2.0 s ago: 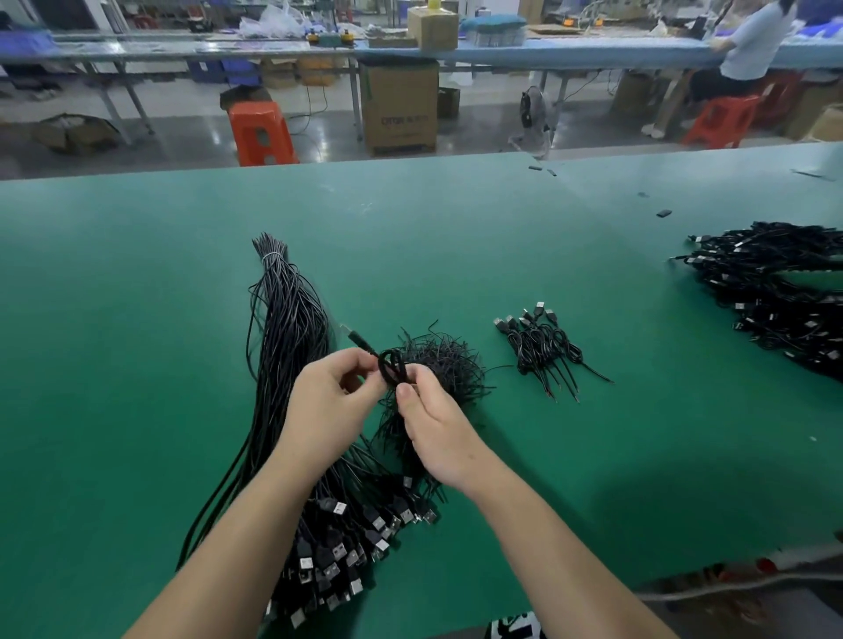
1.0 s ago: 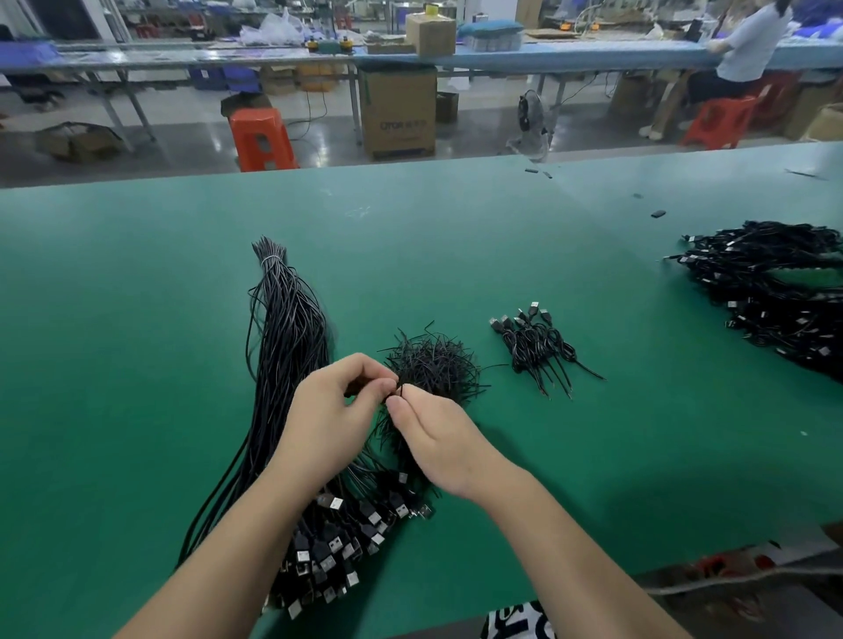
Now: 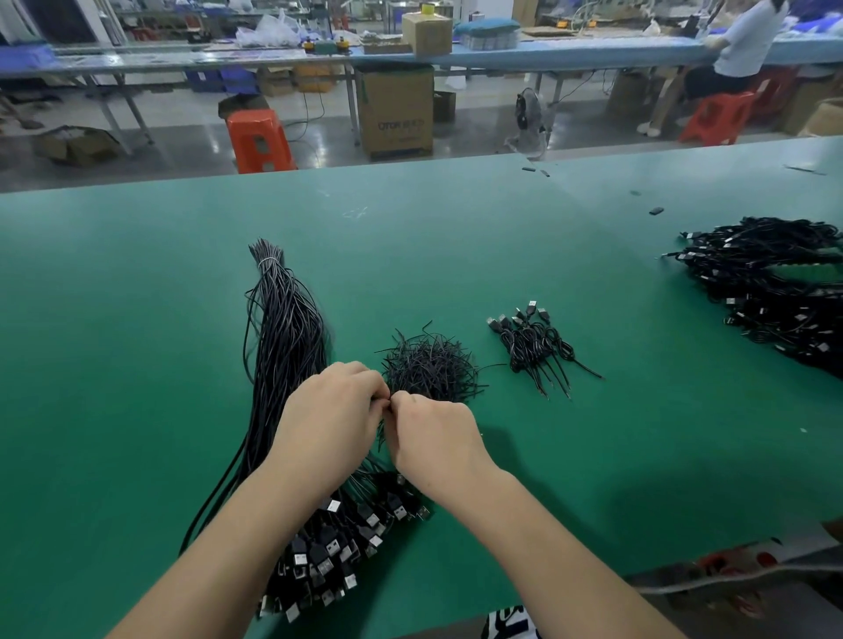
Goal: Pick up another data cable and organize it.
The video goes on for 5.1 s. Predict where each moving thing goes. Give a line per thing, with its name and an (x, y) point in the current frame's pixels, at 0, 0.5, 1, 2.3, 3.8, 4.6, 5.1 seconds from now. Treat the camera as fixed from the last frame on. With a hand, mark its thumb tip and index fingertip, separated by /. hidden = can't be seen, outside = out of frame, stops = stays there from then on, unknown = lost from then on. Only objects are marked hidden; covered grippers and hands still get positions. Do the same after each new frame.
black USB data cable: (390, 401) (384, 399) (396, 362) (406, 394) (393, 376) (406, 389) (469, 341)
left hand: (384, 389)/(387, 393) (361, 388)/(358, 387) (374, 373)/(372, 385) (368, 379)/(375, 381) (364, 397)/(378, 393) (392, 392)/(370, 384) (322, 391)/(301, 371)
right hand: (391, 431)/(405, 431) (405, 375)/(381, 398) (389, 374)/(388, 390) (397, 379)/(385, 377) (395, 381)/(390, 412) (401, 395)/(385, 400) (462, 351)/(472, 354)

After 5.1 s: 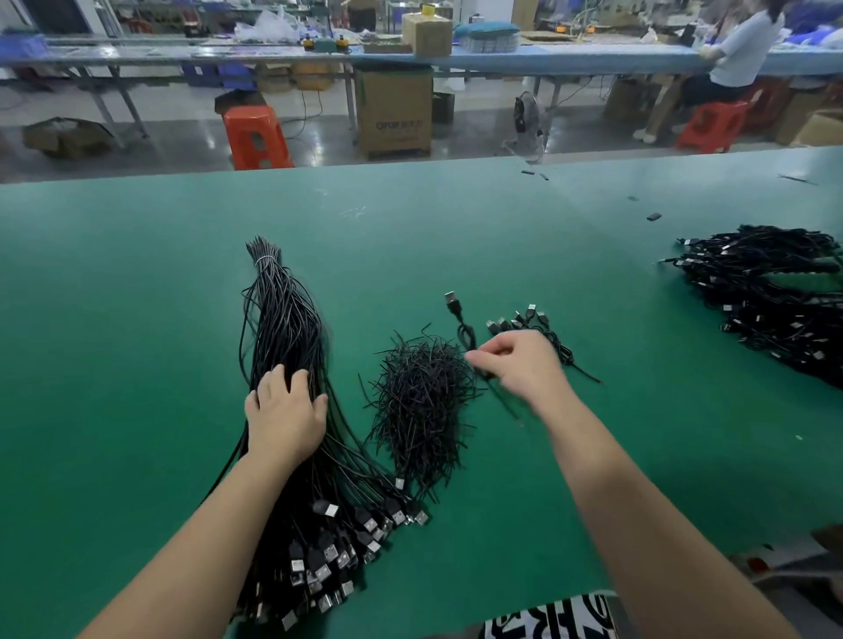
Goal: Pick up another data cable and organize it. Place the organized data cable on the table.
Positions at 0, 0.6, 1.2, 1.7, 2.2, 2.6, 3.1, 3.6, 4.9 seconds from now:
black USB data cable: (470, 344) (520, 339) hidden hidden hidden hidden hidden hidden hidden
black USB data cable: hidden hidden hidden (345, 428) (347, 397) (359, 402) (386, 379) (443, 401) (418, 398)
left hand: (319, 393)/(298, 372) (316, 405)/(299, 378) (315, 405)/(299, 380) (312, 395)/(305, 379) (312, 407)/(314, 382) (326, 404)/(321, 385) (347, 392)/(344, 403) (408, 488)/(414, 521) (424, 396)/(424, 432)
right hand: (463, 354)/(473, 357) (512, 337)/(536, 343) (355, 444)/(372, 451) (366, 433)/(364, 443) (384, 408)/(366, 396) (402, 378)/(395, 411) (495, 290)/(470, 303) (515, 279)/(499, 286) (413, 337)/(366, 341)

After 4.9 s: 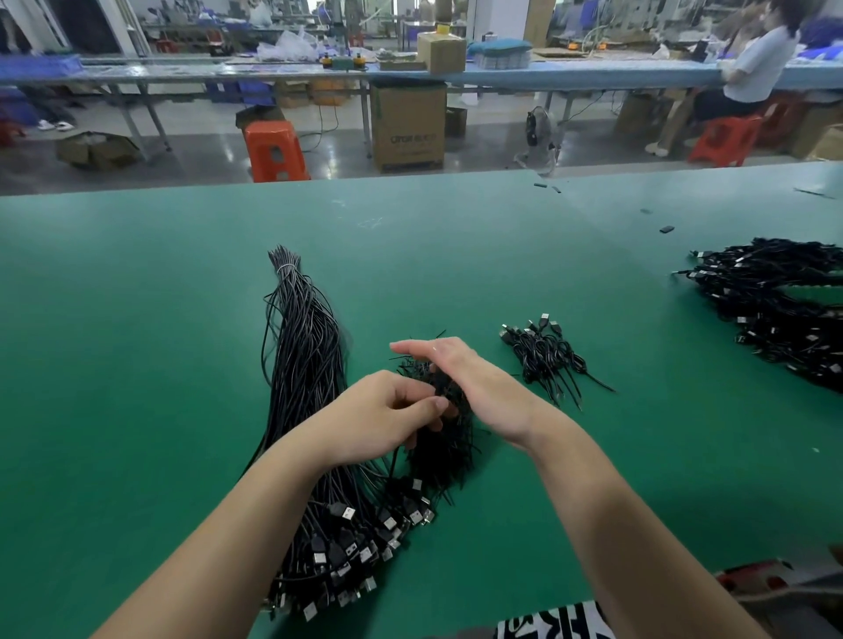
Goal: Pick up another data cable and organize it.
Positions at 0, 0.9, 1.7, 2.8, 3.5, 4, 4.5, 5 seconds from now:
black USB data cable: (439, 398) (380, 371) (392, 383) (374, 383) (387, 392) (352, 385) (381, 403) (385, 417)
left hand: (444, 396)/(444, 431) (371, 314)/(413, 324) (386, 386)/(410, 396) (345, 356)/(370, 360) (366, 414)/(381, 434) (341, 334)/(359, 345) (399, 366)/(421, 391) (412, 395)/(421, 434)
right hand: (434, 340)/(390, 343) (421, 339)/(388, 341) (397, 373)/(411, 408) (391, 403)/(400, 430) (400, 380)/(401, 403) (385, 427)/(376, 451) (371, 437)/(389, 421) (362, 446)/(380, 430)

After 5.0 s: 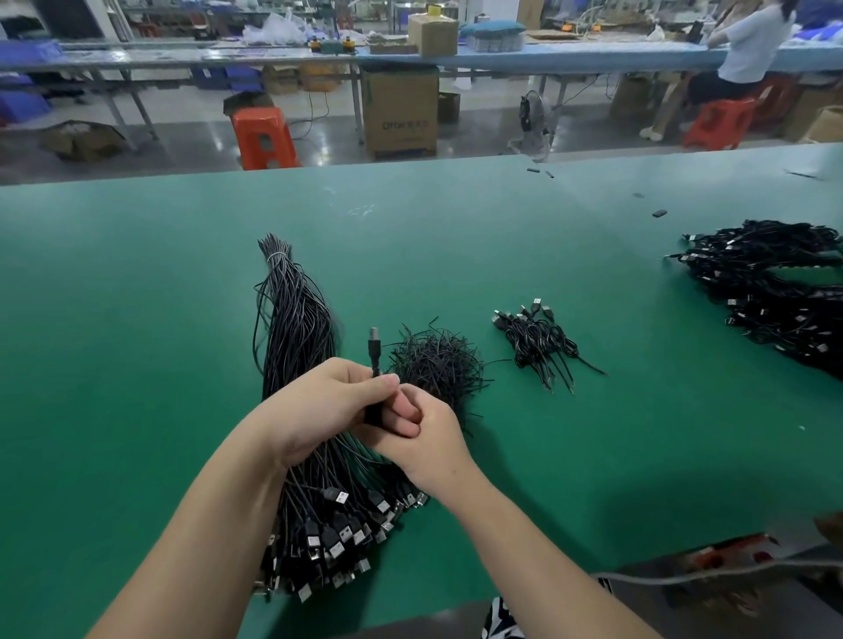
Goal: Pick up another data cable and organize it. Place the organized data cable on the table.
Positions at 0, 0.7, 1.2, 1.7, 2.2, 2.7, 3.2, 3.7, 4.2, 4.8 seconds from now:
black USB data cable: (374, 402) (382, 386) (396, 355) (436, 349) (436, 353) (444, 345) (409, 364) (413, 390) (413, 398) (404, 397)
left hand: (401, 379)/(411, 418) (389, 370)/(386, 385) (409, 350)/(408, 359) (385, 422)/(365, 423) (360, 422)/(361, 427) (333, 386)/(332, 400) (402, 381)/(408, 389) (390, 382)/(402, 386) (405, 380)/(413, 387) (397, 382)/(405, 391)
right hand: (352, 431)/(370, 415) (383, 401)/(384, 401) (406, 367)/(408, 385) (439, 358)/(442, 383) (439, 362)/(449, 390) (444, 357)/(446, 386) (413, 374)/(398, 387) (414, 383)/(419, 406) (413, 400)/(418, 418) (401, 401)/(416, 424)

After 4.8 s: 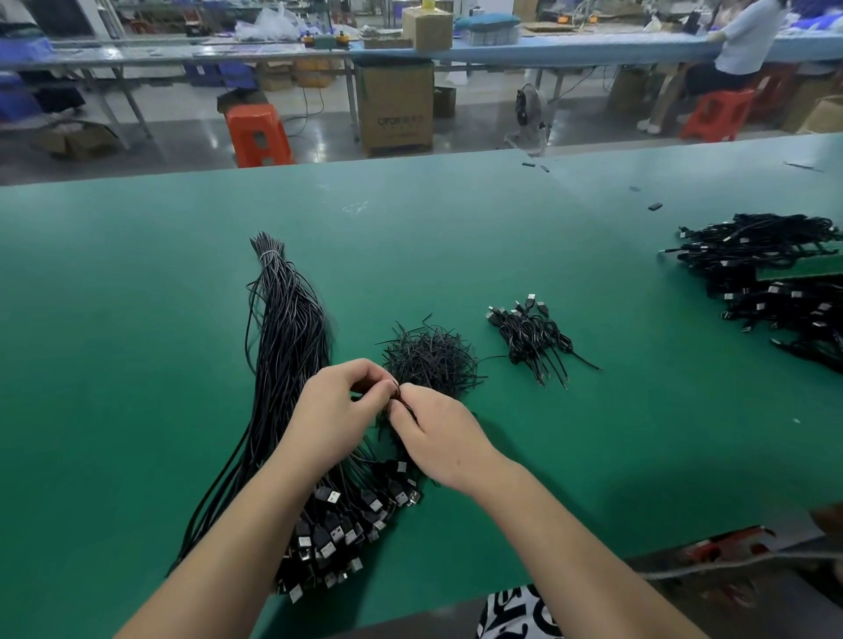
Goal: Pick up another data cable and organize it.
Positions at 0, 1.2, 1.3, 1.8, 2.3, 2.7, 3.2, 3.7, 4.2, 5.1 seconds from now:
black USB data cable: (395, 397) (390, 393) (378, 380) (388, 385) (394, 368) (395, 386) (398, 382) (388, 369) (396, 405) (395, 382)
left hand: (388, 382)/(396, 391) (375, 387)/(369, 389) (360, 374)/(357, 384) (380, 385)/(378, 393) (369, 373)/(374, 384) (372, 376)/(370, 385) (368, 393)/(379, 394) (370, 369)/(372, 380) (360, 395)/(371, 391) (376, 393)/(385, 391)
right hand: (392, 400)/(408, 423) (400, 401)/(400, 371) (412, 377)/(405, 357) (407, 381)/(399, 360) (391, 371)/(385, 397) (394, 387)/(377, 377) (393, 372)/(394, 362) (388, 373)/(381, 381) (389, 370)/(373, 406) (398, 374)/(388, 382)

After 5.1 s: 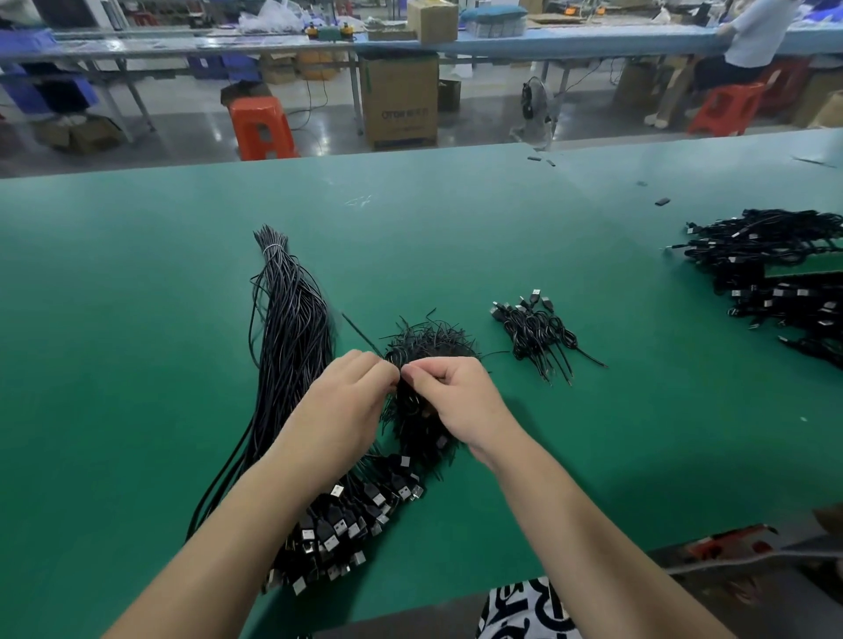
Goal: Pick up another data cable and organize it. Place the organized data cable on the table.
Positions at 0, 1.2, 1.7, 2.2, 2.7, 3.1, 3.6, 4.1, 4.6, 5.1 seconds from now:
black USB data cable: (399, 375) (507, 324) (536, 317) hidden hidden hidden hidden hidden hidden hidden
black USB data cable: hidden hidden hidden hidden (364, 424) (356, 403) (361, 377) (371, 391) (383, 302) (380, 279)
left hand: (380, 386)/(389, 385) (334, 385)/(309, 358) (330, 392)/(307, 360) (331, 390)/(307, 359) (327, 387)/(309, 364) (328, 380)/(331, 366) (342, 390)/(342, 372) (338, 383)/(336, 362) (361, 360)/(367, 396) (296, 322)/(301, 349)
right hand: (403, 368)/(392, 375) (503, 324)/(508, 332) (530, 313)/(547, 318) (435, 323)/(439, 331) (388, 448)/(395, 450) (366, 394)/(369, 390) (376, 364)/(378, 363) (405, 341)/(398, 363) (517, 263)/(493, 274) (538, 270)/(516, 272)

